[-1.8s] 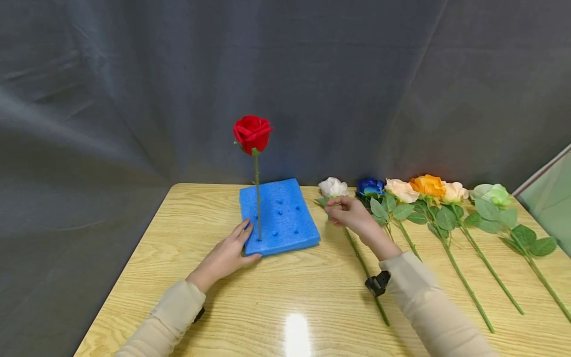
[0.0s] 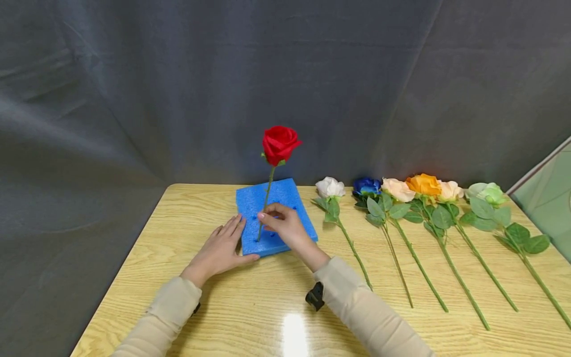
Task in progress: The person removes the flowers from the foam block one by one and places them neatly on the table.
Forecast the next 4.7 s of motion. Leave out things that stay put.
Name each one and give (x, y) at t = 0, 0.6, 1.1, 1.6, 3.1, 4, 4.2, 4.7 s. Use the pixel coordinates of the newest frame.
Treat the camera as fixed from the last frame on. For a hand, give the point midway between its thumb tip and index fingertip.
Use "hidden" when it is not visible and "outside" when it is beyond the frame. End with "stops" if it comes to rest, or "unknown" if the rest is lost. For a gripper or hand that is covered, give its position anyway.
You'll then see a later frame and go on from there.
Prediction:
red rose: (272, 174) (277, 171) (271, 177) (267, 182) (302, 173) (317, 215) (317, 220) (314, 226)
blue foam block: (276, 217) (273, 219) (262, 224) stops
right hand: (265, 216) (265, 216) (255, 222) (251, 225) (302, 201) (324, 229) (325, 231) (322, 235)

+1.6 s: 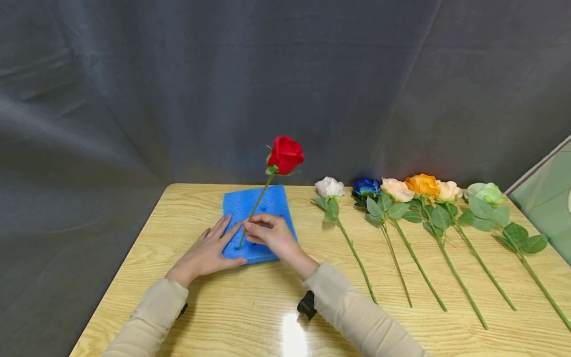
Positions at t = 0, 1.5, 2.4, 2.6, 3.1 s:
red rose: (268, 182) (303, 174) (318, 216) (317, 220) (314, 226)
right hand: (251, 225) (302, 201) (323, 228) (324, 231) (322, 235)

